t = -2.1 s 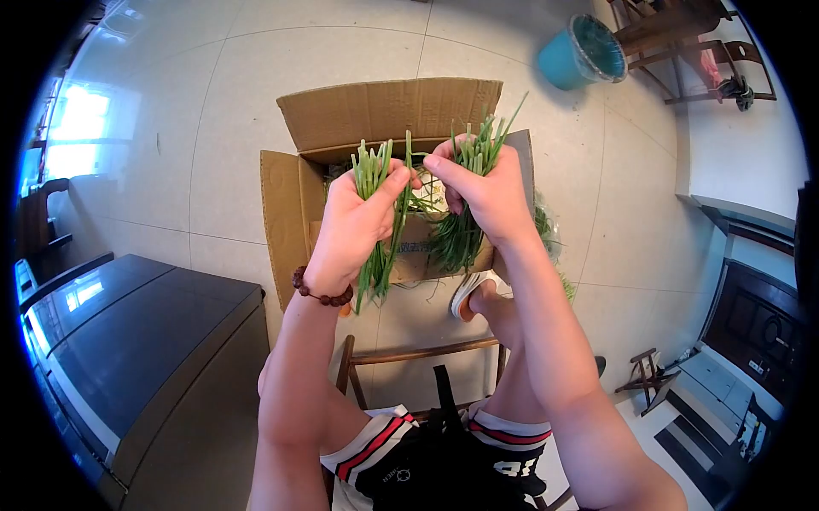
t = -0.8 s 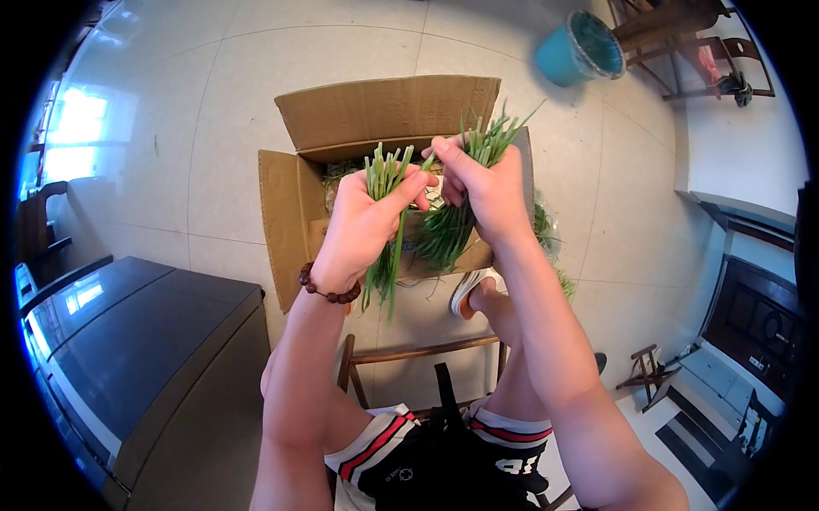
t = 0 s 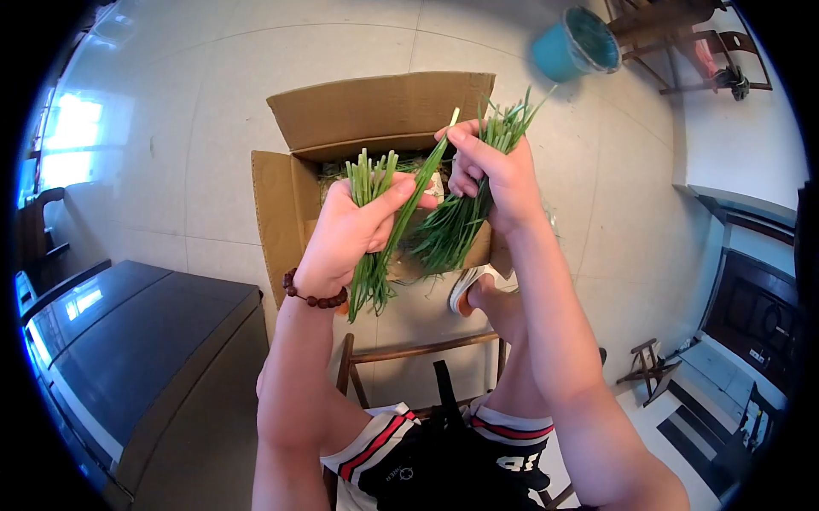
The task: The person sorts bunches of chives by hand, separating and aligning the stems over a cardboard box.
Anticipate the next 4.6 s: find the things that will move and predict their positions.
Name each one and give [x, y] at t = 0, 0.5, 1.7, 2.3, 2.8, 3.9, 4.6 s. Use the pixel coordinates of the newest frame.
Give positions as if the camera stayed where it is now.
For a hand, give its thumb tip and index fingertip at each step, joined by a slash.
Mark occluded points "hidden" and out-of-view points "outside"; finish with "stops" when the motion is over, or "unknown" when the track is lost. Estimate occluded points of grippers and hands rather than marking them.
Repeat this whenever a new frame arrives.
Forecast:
neatly aligned bunch of chives: [371, 227] [373, 224] [356, 206] [363, 207] [348, 211] [363, 208] [306, 210]
uneven bunch of dark chives: [473, 192] [483, 192] [449, 203] stops
left hand: [408, 180]/[422, 186] [415, 185]/[423, 187] [350, 141]/[367, 167] [394, 159]/[398, 165] [351, 141]/[362, 143] [403, 168]/[401, 161] [272, 134]/[285, 133]
right hand: [456, 129]/[444, 136] [465, 132]/[455, 141] [402, 172]/[407, 180] [398, 194]/[409, 198] [396, 194]/[410, 197] [403, 182]/[409, 187] [402, 195]/[419, 190]

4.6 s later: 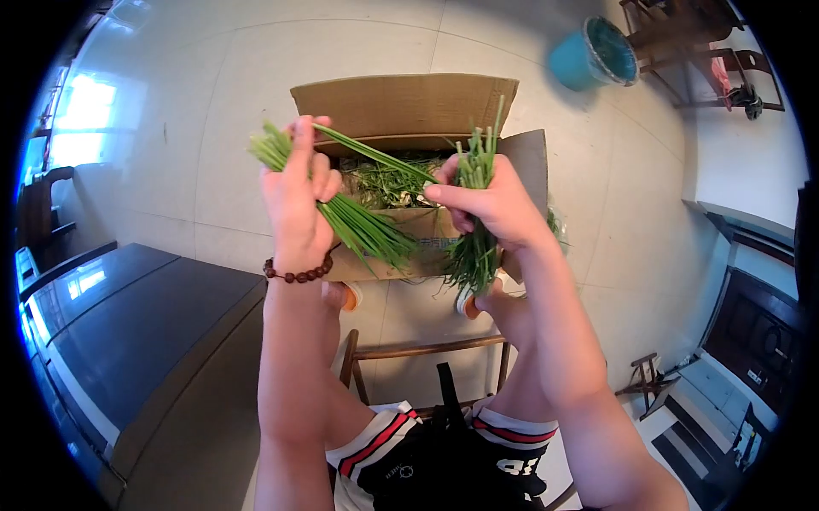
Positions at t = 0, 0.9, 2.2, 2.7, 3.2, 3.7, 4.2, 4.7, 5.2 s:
neatly aligned bunch of chives: [330, 202] [378, 200] [360, 199] [331, 191] [329, 197] [407, 198] [406, 192] [354, 202] [293, 205]
uneven bunch of dark chives: [475, 210] [476, 203] [465, 212] [497, 207] [524, 206] [484, 218] [473, 218] [470, 220] [484, 212]
left hand: [301, 123]/[313, 123] [403, 141]/[410, 146] [345, 126]/[353, 129] [274, 128]/[286, 129] [269, 125]/[286, 126] [450, 162]/[449, 166] [456, 186]/[453, 162] [354, 131]/[360, 132] [237, 135]/[246, 130]
right hand: [428, 193]/[444, 189] [431, 175]/[436, 181] [415, 197]/[430, 199] [463, 177]/[462, 180] [502, 152]/[508, 155] [490, 128]/[432, 156] [465, 132]/[412, 160] [440, 157]/[423, 188] [453, 160]/[452, 178]

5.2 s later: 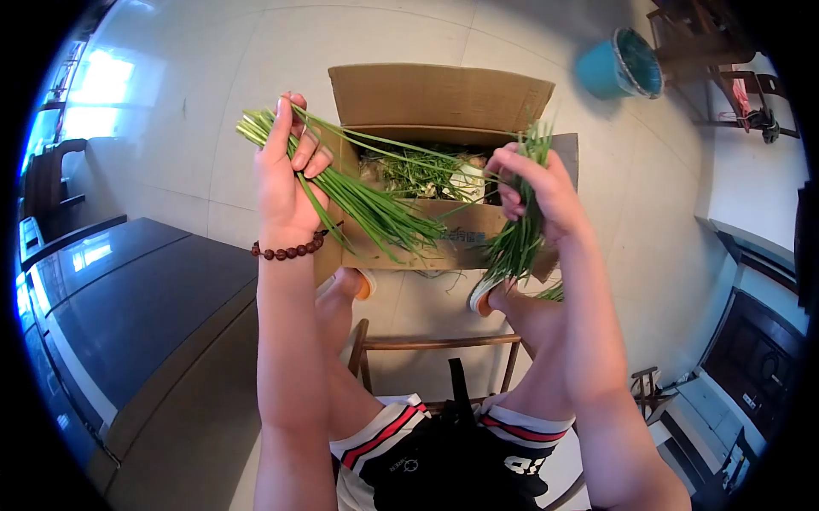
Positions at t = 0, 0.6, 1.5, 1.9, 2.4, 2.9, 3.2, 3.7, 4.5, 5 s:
neatly aligned bunch of chives: [333, 183] [331, 185] [446, 192] [410, 181] [437, 186] [351, 173] [327, 179] [413, 190] [414, 204] [426, 204]
uneven bunch of dark chives: [526, 207] [548, 200] [502, 193] [506, 200] [505, 203] [532, 202] [560, 203] [507, 199] [537, 198] [499, 207]
left hand: [279, 104]/[290, 101] [287, 105]/[298, 99] [479, 130]/[477, 129] [399, 102]/[405, 138] [483, 149]/[481, 151] [313, 91]/[324, 91] [287, 103]/[298, 102] [443, 129]/[442, 135] [457, 160]/[456, 162] [439, 132]/[443, 140]
right hand: [500, 153]/[496, 171] [540, 129]/[532, 150] [464, 156]/[464, 160] [465, 164]/[471, 170] [465, 192]/[471, 190] [493, 184]/[504, 181] [537, 159]/[543, 161] [465, 170]/[468, 176] [522, 136]/[520, 141] [455, 181]/[455, 182]

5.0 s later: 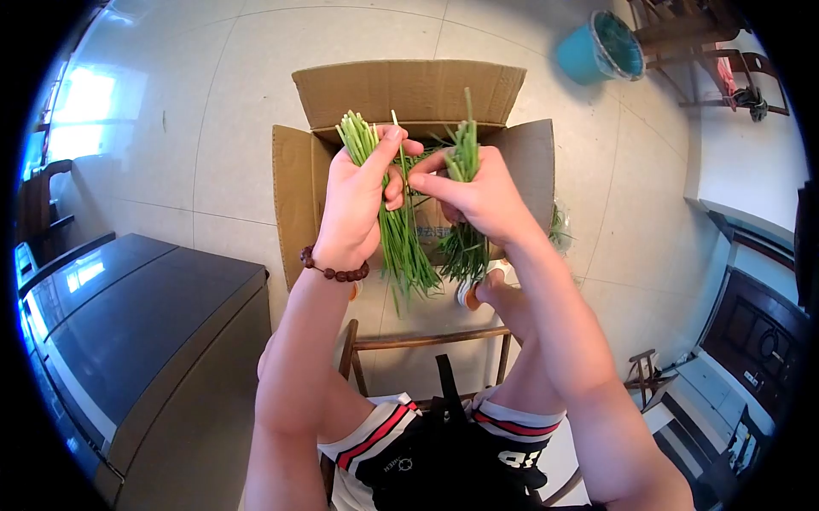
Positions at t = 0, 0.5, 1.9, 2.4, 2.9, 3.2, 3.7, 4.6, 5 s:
neatly aligned bunch of chives: [386, 204] [366, 198] [428, 180] [368, 186] [320, 181] [318, 180] [373, 178] [347, 196] [417, 188]
uneven bunch of dark chives: [465, 202] [494, 200] [482, 199] [484, 196] [501, 196] [505, 192] [450, 195] [502, 191] [480, 200]
left hand: [394, 129]/[401, 138] [353, 111]/[359, 137] [475, 159]/[473, 146] [350, 102]/[361, 110] [267, 108]/[281, 126] [269, 109]/[290, 129] [351, 104]/[364, 106] [338, 113]/[344, 129] [468, 157]/[469, 143]
right hand: [416, 178]/[418, 179] [465, 139]/[466, 151] [487, 106]/[436, 142] [449, 135]/[445, 159] [474, 132]/[477, 160] [480, 126]/[481, 152] [397, 178]/[401, 179] [469, 136]/[470, 141] [480, 106]/[433, 140]

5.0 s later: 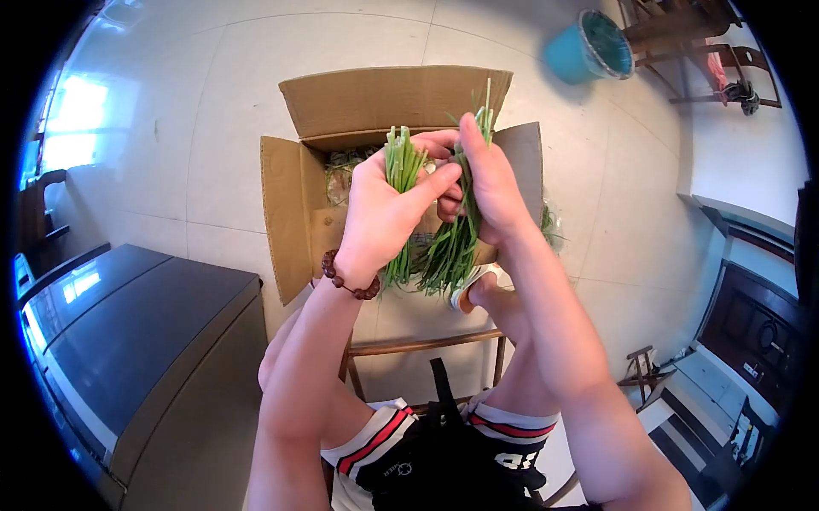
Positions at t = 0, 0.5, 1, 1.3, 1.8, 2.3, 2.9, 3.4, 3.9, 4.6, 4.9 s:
neatly aligned bunch of chives: [402, 198] [381, 199] [361, 205] [352, 196] [363, 202] [379, 206] [336, 196] [315, 195] [379, 200] [367, 219] [384, 208]
uneven bunch of dark chives: [466, 207] [469, 200] [468, 202] [476, 199] [486, 198] [472, 201] [461, 212] [488, 201] [442, 206] [479, 193] [466, 201]
left hand: [452, 165]/[453, 151] [400, 135]/[406, 136] [377, 137]/[379, 136] [386, 143]/[381, 135] [391, 138]/[392, 145] [365, 122]/[385, 137] [264, 126]/[282, 140] [252, 122]/[270, 138] [345, 116]/[369, 151] [381, 140]/[382, 164] [418, 149]/[417, 153]
right hand: [463, 113]/[418, 148] [435, 141]/[434, 159] [428, 167]/[433, 176] [439, 160]/[445, 167] [449, 159]/[453, 162] [426, 174]/[436, 181] [414, 200]/[424, 202] [453, 169]/[457, 173] [395, 199]/[396, 192] [443, 149]/[441, 149] [429, 162]/[417, 149]

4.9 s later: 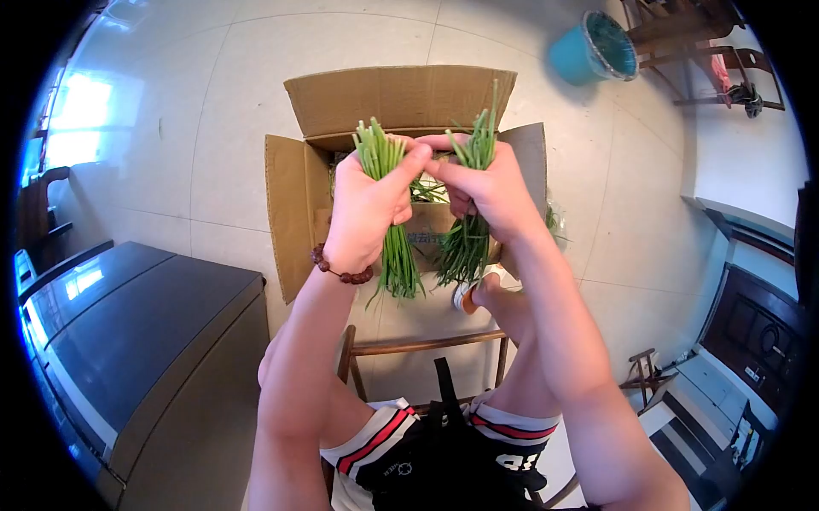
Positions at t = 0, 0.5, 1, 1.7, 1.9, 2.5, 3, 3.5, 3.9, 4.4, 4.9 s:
neatly aligned bunch of chives: [389, 207] [389, 201] [281, 198] [360, 194] [370, 189] [315, 192] [314, 198] [294, 310] outside outside outside
uneven bunch of dark chives: [471, 201] [465, 202] [490, 204] [467, 203] [460, 209] [473, 225] [483, 230] [558, 291] outside outside outside
left hand: [423, 148]/[422, 152] [415, 141]/[421, 143] [225, 129]/[238, 119] [339, 110]/[355, 108] [343, 112]/[356, 116] [223, 139]/[240, 137] [214, 135]/[231, 152] [143, 204]/[162, 211] outside outside unknown
right hand: [434, 161]/[422, 148] [414, 183]/[414, 169] [448, 188]/[455, 180] [417, 180]/[414, 177] [409, 189]/[411, 193] [429, 220]/[433, 222] [440, 222]/[440, 220] [529, 245]/[527, 239] outside/[583, 504] outside outside

